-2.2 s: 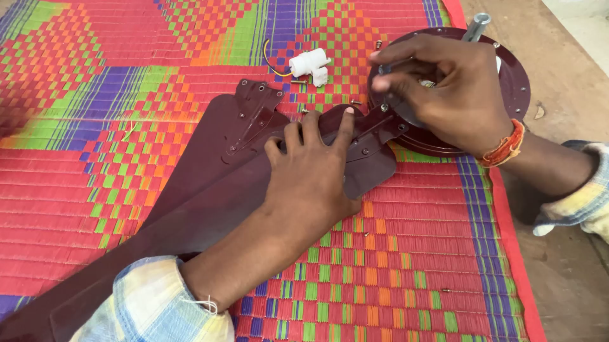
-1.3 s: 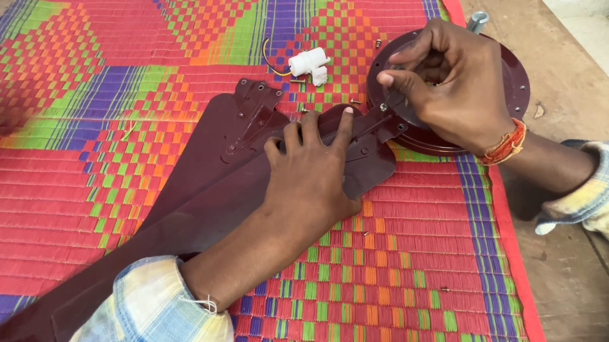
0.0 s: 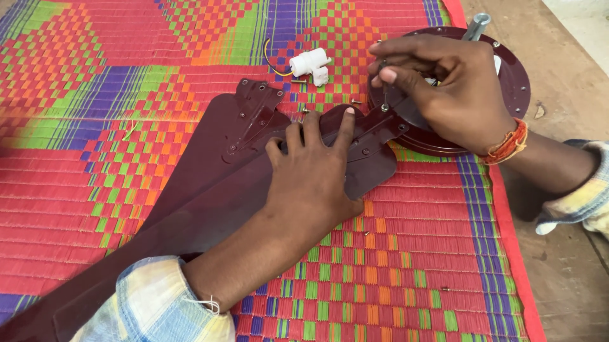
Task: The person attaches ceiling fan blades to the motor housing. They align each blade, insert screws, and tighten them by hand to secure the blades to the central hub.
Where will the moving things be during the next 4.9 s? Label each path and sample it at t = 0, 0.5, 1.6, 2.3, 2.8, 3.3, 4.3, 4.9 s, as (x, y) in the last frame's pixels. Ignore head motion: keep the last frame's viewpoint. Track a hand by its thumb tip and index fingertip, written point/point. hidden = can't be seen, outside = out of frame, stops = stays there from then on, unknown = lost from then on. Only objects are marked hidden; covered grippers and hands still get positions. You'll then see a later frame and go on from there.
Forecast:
maroon fan blade: (205, 219) (205, 217) (205, 217) (211, 217) (212, 215) (213, 213) (229, 209) (227, 206)
right hand: (391, 75)/(381, 53) (383, 82)/(403, 69) (392, 76)/(392, 65) (383, 77)/(381, 58) (380, 81)/(378, 62) (384, 78)/(379, 62) (381, 89)/(391, 71) (386, 81)/(380, 58)

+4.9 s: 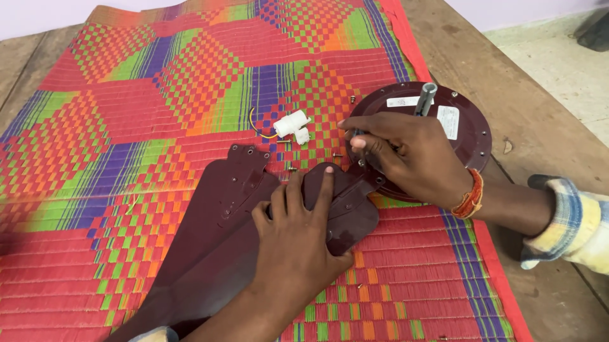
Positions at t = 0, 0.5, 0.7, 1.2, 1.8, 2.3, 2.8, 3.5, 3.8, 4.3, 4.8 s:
right hand: (355, 143)/(347, 123) (366, 134)/(352, 122) (367, 134)/(350, 120) (363, 141)/(349, 134) (361, 142)/(354, 134) (353, 150)/(342, 124) (357, 145)/(348, 133) (370, 141)/(363, 136) (369, 144)/(366, 136) (354, 150)/(372, 137) (351, 150)/(354, 130)

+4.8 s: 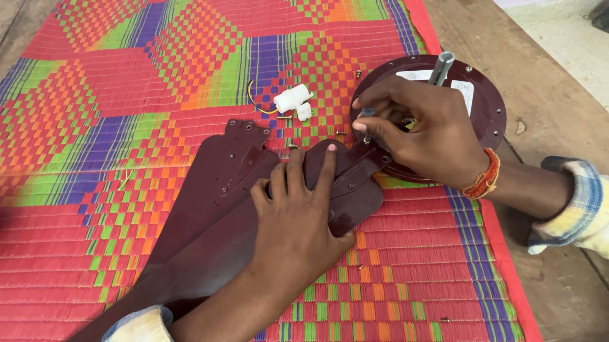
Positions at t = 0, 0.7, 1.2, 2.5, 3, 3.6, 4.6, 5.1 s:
small blue-capped screwdriver: (367, 121) (367, 117) (367, 122) (345, 183) (340, 175) (342, 172) (367, 115) (365, 116)
right hand: (357, 125)/(361, 104) (365, 117)/(358, 98) (384, 116)/(363, 113) (345, 175)/(342, 152) (347, 164)/(353, 147) (353, 159)/(344, 147) (374, 118)/(360, 99) (368, 119)/(357, 101)

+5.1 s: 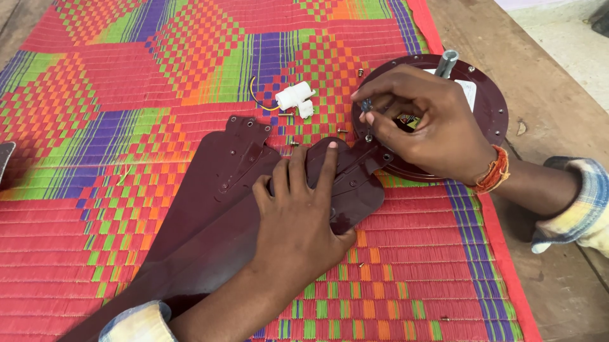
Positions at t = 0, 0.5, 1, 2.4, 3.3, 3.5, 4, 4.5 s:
small blue-capped screwdriver: (367, 114) (364, 117) (367, 122) (375, 118) (290, 135) stops
left hand: (350, 237)/(329, 141) (350, 237)/(329, 142) (350, 236)/(328, 142) (351, 236)/(329, 142) (351, 236)/(329, 142) (351, 234)/(330, 141) (352, 234)/(330, 142) (364, 230)/(330, 147)
right hand: (370, 117)/(359, 98) (364, 121)/(359, 101) (361, 124)/(360, 107) (379, 117)/(378, 107) (355, 133)/(381, 125) (352, 135)/(383, 127) (350, 139)/(379, 130) (347, 155)/(351, 123)

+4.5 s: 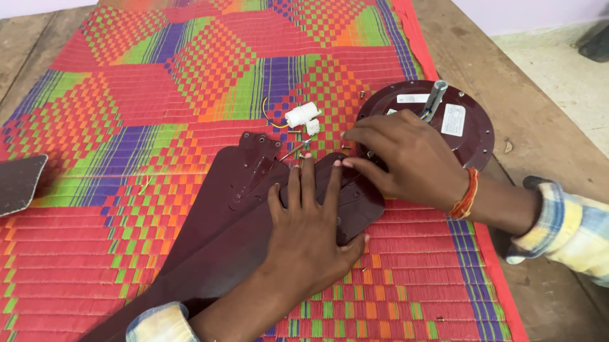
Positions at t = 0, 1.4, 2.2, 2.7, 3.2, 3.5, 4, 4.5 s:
small blue-capped screwdriver: (297, 148) (311, 153) (345, 150) (377, 147) (373, 130) (366, 130) (365, 133) (367, 141)
maroon fan blade: (233, 255) (302, 256) (293, 268) (240, 255) (234, 253) stops
left hand: (364, 238)/(333, 159) (323, 177)/(298, 160) (343, 187)/(314, 136) (366, 206)/(343, 155) (370, 210)/(347, 159) stops
right hand: (348, 167)/(352, 137) (324, 148)/(315, 140) (341, 137)/(342, 128) (385, 158)/(375, 141) (385, 128)/(371, 112) (380, 129)/(366, 113) (377, 136)/(366, 116) (372, 142)/(364, 133)

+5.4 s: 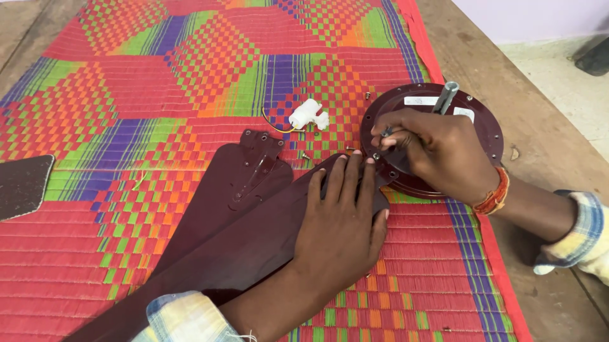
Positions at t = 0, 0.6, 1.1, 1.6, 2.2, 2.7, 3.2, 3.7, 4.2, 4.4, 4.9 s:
small blue-capped screwdriver: (383, 139) (374, 135) (369, 136) (370, 137) (375, 144) (382, 141) (378, 139) (379, 140) stops
right hand: (399, 132)/(381, 125) (375, 141)/(366, 119) (367, 146)/(362, 117) (371, 143)/(363, 114) (381, 144)/(377, 134) (402, 135)/(388, 130) (380, 141)/(374, 126) (379, 143)/(378, 128) (379, 142)/(395, 133) (374, 144)/(397, 132) (373, 144)/(397, 139)

